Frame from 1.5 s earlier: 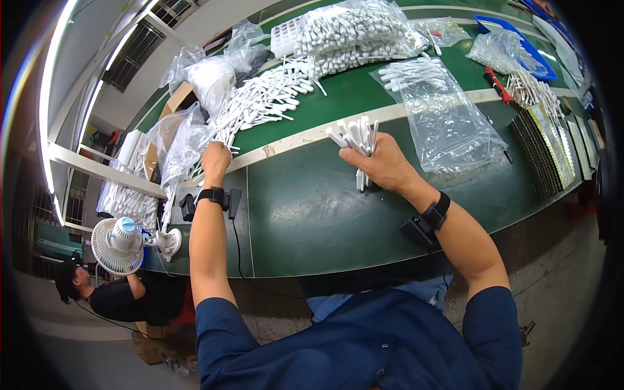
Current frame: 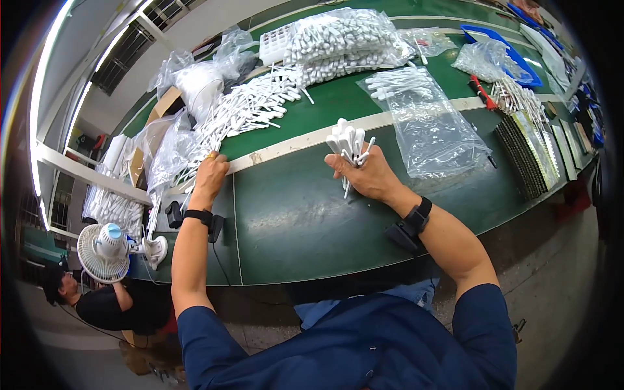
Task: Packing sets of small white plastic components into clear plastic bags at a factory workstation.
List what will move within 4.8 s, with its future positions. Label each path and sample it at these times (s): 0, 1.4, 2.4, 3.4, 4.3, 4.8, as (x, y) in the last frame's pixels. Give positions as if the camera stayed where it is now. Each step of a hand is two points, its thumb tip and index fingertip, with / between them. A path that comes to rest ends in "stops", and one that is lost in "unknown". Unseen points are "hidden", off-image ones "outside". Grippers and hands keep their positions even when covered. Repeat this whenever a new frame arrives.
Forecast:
bundle of white plastic sticks: (349, 154) (348, 159) (356, 160) (357, 153) (353, 148) (349, 169)
left hand: (220, 172)/(221, 173) (211, 173)/(215, 173) (321, 217)/(322, 215) (200, 184)/(200, 184) (338, 176)/(339, 176) (326, 177)/(323, 162)
right hand: (329, 162)/(334, 163) (330, 171)/(335, 164) (344, 156)/(325, 150) (339, 169)/(342, 159) (333, 157)/(334, 151) (328, 176)/(330, 163)

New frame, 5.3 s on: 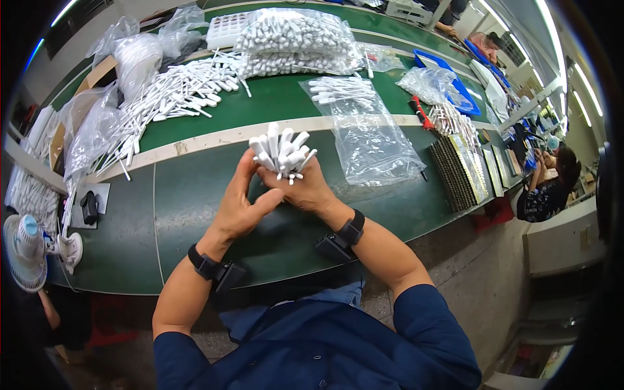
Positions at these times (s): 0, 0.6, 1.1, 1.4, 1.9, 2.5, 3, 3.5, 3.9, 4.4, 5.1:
bundle of white plastic sticks: (282, 158) (279, 170) (270, 170) (265, 172) (258, 172) (443, 176) (425, 151) (412, 150) (396, 167) (433, 168) (370, 142)
clear plastic bag, partly filled with white sticks: (363, 129) (363, 129) (363, 129) (363, 129) (363, 129) (363, 129) (367, 116) (359, 120) (361, 119) (366, 122) (366, 119)
left hand: (277, 191)/(259, 144) (296, 208)/(267, 148) (279, 210)/(276, 169) (277, 204)/(274, 166) (271, 203)/(266, 167) (357, 180)/(348, 160) (363, 157)/(361, 148) (360, 165)/(356, 154) (368, 158)/(355, 153) (365, 162)/(358, 155) (362, 133)/(360, 133)
right hand: (263, 176)/(261, 162) (264, 188)/(257, 166) (256, 192)/(256, 176) (253, 192)/(255, 178) (251, 191)/(247, 176) (413, 178)/(418, 171) (410, 144)/(417, 139) (414, 135)/(412, 131) (373, 167)/(375, 155) (420, 162)/(423, 152) (370, 157)/(369, 141)

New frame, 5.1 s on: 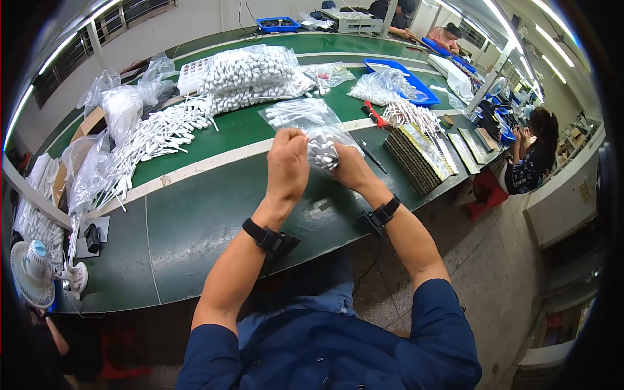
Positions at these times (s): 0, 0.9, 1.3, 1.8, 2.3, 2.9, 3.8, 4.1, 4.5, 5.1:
bundle of white plastic sticks: (323, 149) (310, 122) (299, 121) (292, 121) (290, 121) (293, 123) (291, 122) hidden hidden hidden
clear plastic bag, partly filled with white sticks: (310, 129) (314, 132) (298, 137) (295, 133) (295, 133) (292, 141) (292, 137) (289, 140) stops
left hand: (305, 140)/(304, 141) (327, 168)/(333, 164) (301, 166)/(295, 161) (304, 175)/(300, 179) (307, 174)/(301, 179) (315, 178)/(311, 181) (316, 180)/(313, 183) (317, 179)/(314, 182) (312, 176)/(309, 181) (312, 176)/(310, 183)
right hand: (326, 163)/(322, 148) (299, 136)/(296, 131) (294, 135)/(292, 129) (296, 125)/(292, 119) (300, 125)/(305, 123) (300, 148)/(296, 137) (300, 131)/(296, 123) (299, 132)/(296, 125) (300, 128)/(291, 107) (300, 138)/(299, 129)

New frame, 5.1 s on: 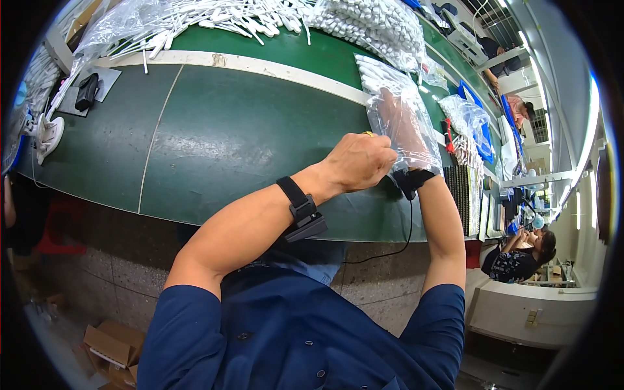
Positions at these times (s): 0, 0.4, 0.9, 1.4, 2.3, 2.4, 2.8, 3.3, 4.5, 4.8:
left hand: (390, 160)/(383, 164) (391, 160)/(382, 164) (387, 159)/(380, 163) (389, 160)/(382, 163) (384, 162)/(379, 162) (384, 162)/(379, 163) (384, 162)/(380, 162) (387, 160)/(379, 161) (252, 42)/(258, 38) (241, 37)/(241, 38)
right hand: (384, 109)/(387, 99) (386, 109)/(387, 98) (389, 111)/(386, 94) (385, 112)/(387, 90) (391, 125)/(391, 119) (389, 125)/(390, 122) (389, 113)/(388, 107) (386, 112)/(387, 106) (259, 147)/(251, 145) (270, 138)/(260, 139)

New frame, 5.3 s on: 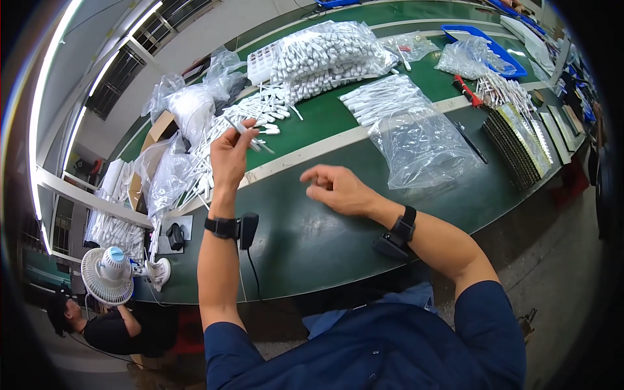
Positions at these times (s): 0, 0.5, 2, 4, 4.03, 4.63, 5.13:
bundle of white plastic sticks: (248, 136) (327, 154) (324, 179) (330, 165) (331, 164) (327, 169) (334, 157)
left hand: (251, 136)/(253, 130) (302, 167)/(305, 167) (241, 157)/(244, 158) (294, 144)/(290, 153) (296, 137)/(290, 145) (252, 135)/(253, 136) (316, 169)/(318, 169)
right hand: (308, 195)/(303, 186) (317, 176)/(310, 164) (306, 179)/(323, 193) (315, 160)/(317, 172) (315, 162)/(317, 174) (308, 169)/(313, 183) (319, 158)/(317, 161)

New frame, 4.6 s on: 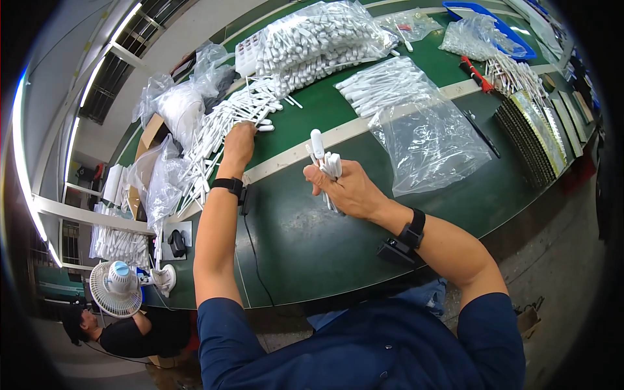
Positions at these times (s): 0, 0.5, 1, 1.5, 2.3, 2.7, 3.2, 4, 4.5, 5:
bundle of white plastic sticks: (328, 170) (335, 157) (332, 161) (332, 137) (344, 154) (334, 162) (339, 156) (339, 160) (331, 173) (324, 183)
left hand: (249, 130)/(250, 130) (316, 170)/(318, 169) (236, 128)/(233, 133) (223, 133)/(221, 135) (267, 155)/(264, 157) (237, 147)/(235, 151) (268, 161)/(272, 165) (231, 160)/(234, 157) (300, 176)/(302, 178) (305, 192)/(313, 177)
right hand: (306, 172)/(314, 185) (317, 160)/(317, 161) (315, 173)/(315, 168) (317, 149)/(320, 132) (316, 167)/(320, 161) (317, 170)/(320, 160) (314, 164)/(322, 160) (317, 162)/(321, 162) (308, 189)/(307, 173) (313, 193)/(309, 183)

